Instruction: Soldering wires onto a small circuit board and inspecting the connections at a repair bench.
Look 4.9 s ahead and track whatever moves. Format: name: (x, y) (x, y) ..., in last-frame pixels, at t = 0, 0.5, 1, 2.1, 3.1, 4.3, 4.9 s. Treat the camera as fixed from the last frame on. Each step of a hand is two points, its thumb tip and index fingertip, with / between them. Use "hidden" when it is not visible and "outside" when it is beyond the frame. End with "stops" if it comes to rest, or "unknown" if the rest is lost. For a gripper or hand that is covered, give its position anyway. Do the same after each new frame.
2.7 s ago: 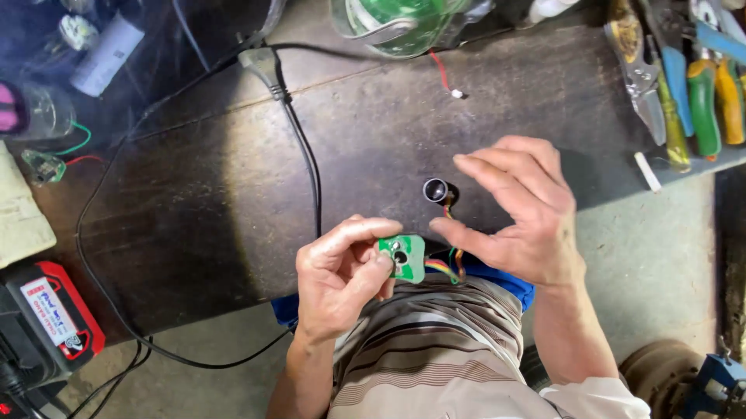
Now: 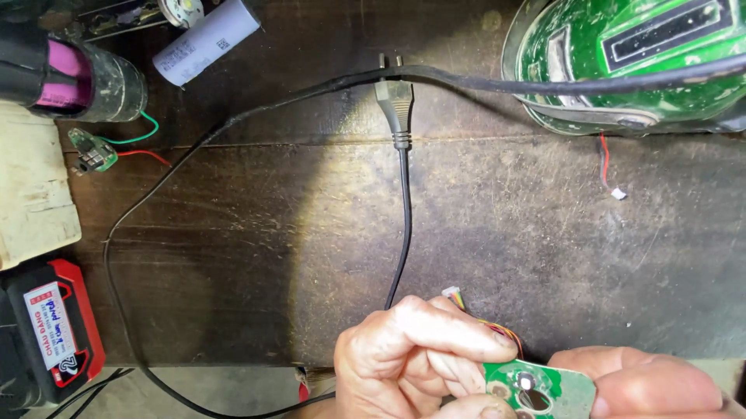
small green circuit board with coloured wires: (539, 396) (543, 385) (540, 378) (522, 376) (521, 373) (538, 371) (526, 369)
left hand: (511, 408)/(498, 344) (503, 389)/(504, 328) (509, 381)/(500, 327) (490, 392)/(458, 343) (464, 411)/(455, 340) (481, 384)/(461, 338) (470, 385)/(465, 342)
right hand: (601, 418)/(681, 388) (571, 340)/(575, 337) (607, 348)/(667, 354) (589, 382)/(596, 361) (570, 352)/(497, 367) (663, 355)/(604, 360) (586, 332)/(513, 334)

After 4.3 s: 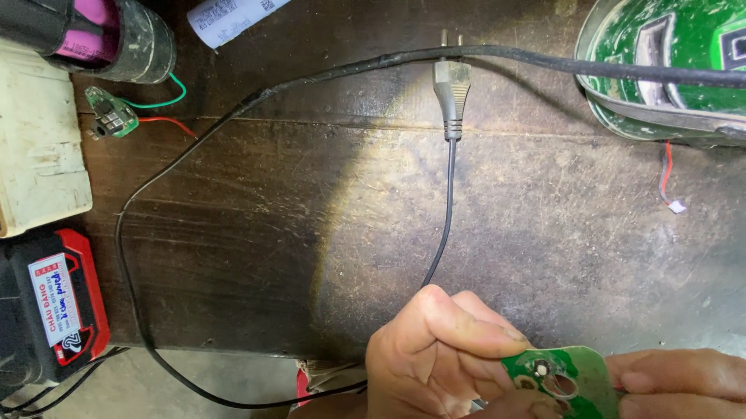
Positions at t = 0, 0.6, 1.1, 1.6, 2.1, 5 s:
small green circuit board with coloured wires: (562, 384) (566, 387) (587, 404) (592, 409) (583, 403) (576, 395)
left hand: (545, 410)/(510, 353) (542, 413)/(517, 358) outside/(543, 390) outside/(546, 396) outside/(544, 385) (579, 413)/(527, 358)
right hand: (680, 374)/(617, 374) (621, 349)/(538, 344) (650, 408)/(571, 385) (628, 396)/(553, 366) (604, 404)/(539, 365) (604, 346)/outside

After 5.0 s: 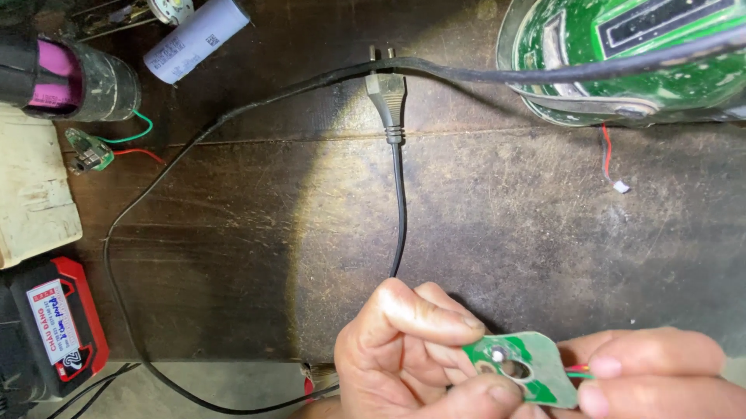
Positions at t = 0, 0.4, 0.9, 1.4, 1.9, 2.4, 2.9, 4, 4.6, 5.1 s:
small green circuit board with coloured wires: (520, 368) (486, 349) (499, 368) (537, 399) (537, 406) (531, 401) (536, 402) (532, 394) (531, 391) (533, 387)
small dark blue cylindrical magnifier loupe: hidden (659, 276) (619, 244) stops
left hand: (511, 381)/(467, 335) (479, 369)/(472, 323) (487, 378)/(476, 354) (513, 397)/(522, 403) outside outside (520, 400)/(519, 396) (513, 394)/(509, 392) stops
right hand: (553, 321)/(576, 401) (641, 297)/(676, 258) (638, 283)/(695, 261) (567, 410)/(560, 389) outside/(554, 410) outside/(550, 406) outside/(553, 379) (535, 381)/(552, 396) (528, 377)/(550, 389) (534, 369)/(554, 391)

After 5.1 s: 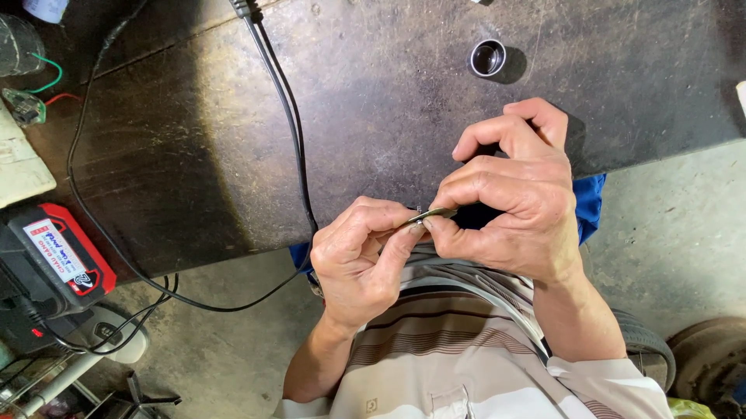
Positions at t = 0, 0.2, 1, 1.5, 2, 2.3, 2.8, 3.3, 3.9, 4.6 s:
small green circuit board with coloured wires: (429, 214) (429, 213) (419, 215) (416, 218) (413, 217) (411, 219) (393, 198) (386, 169) (400, 180) (376, 145)
small dark blue cylindrical magnifier loupe: (488, 58) (488, 58) (488, 58) (488, 58) (488, 58) (488, 58) (488, 58) (519, 205) (457, 216) (408, 224)
left hand: (418, 222)/(411, 223) (418, 221)/(411, 222) (406, 221)/(403, 200) (395, 213)/(410, 198) (395, 213)/(408, 196) (393, 214)/(404, 199) (369, 198)/(382, 183) (368, 175)/(370, 151) (360, 162)/(351, 153) (358, 158)/(338, 138)
right hand: (425, 198)/(443, 210) (425, 196)/(442, 211) (425, 209)/(423, 193) (420, 239)/(415, 191) (423, 247)/(417, 179) (424, 246)/(417, 182) (501, 112)/(525, 69) (456, 220)/(526, 165) (423, 202)/(434, 218) (431, 223)/(412, 197)

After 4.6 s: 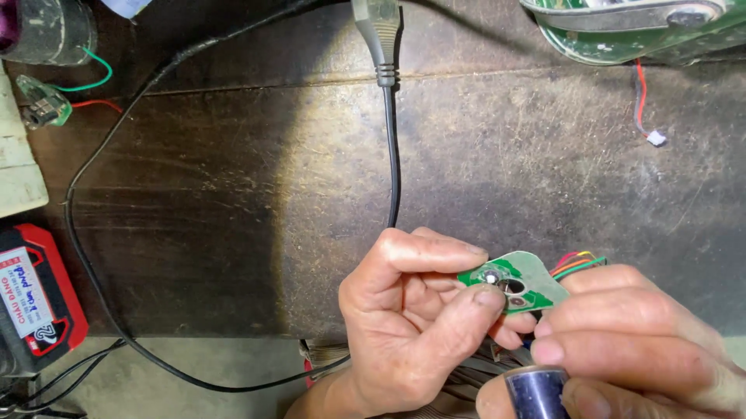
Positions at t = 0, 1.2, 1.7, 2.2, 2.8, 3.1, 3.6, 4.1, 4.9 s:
small green circuit board with coloured wires: (515, 284) (523, 292) (526, 296) (531, 296) (533, 297) (533, 297) (532, 298) (529, 280) hidden
small dark blue cylindrical magnifier loupe: (537, 395) (554, 397) (558, 399) hidden hidden hidden hidden outside (663, 359)
left hand: (492, 296)/(471, 265) (501, 306)/(470, 274) (504, 307)/(470, 280) (514, 312)/(470, 286) (514, 312)/(467, 283) (508, 314)/(470, 283) (512, 311)/(469, 286) (516, 319)/(475, 267) unknown
right hand: (580, 411)/(561, 370) (561, 378)/(549, 392) (504, 361)/(550, 363) (516, 333)/(559, 316) (533, 293)/(561, 362) (535, 284)/(566, 372) (529, 311)/(564, 374) outside unknown

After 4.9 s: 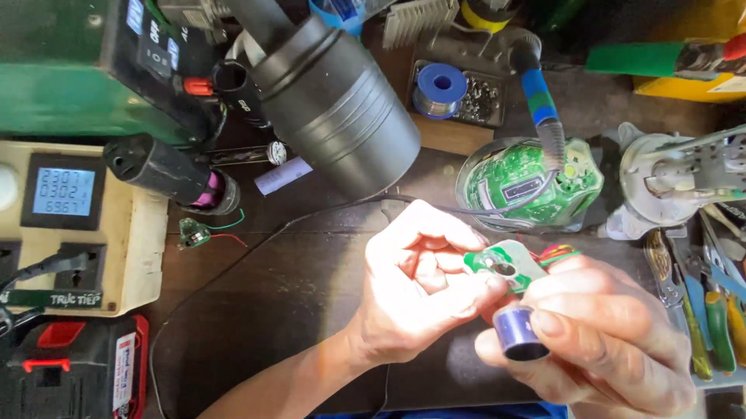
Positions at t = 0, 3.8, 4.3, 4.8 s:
small green circuit board with coloured wires: (506, 267) (523, 305) (493, 259) (496, 263)
small dark blue cylindrical magnifier loupe: (521, 333) hidden (474, 365) (468, 349)
left hand: (493, 291)/(472, 251) (482, 344)/(479, 319) (485, 266)/(481, 240) (490, 272)/(488, 250)

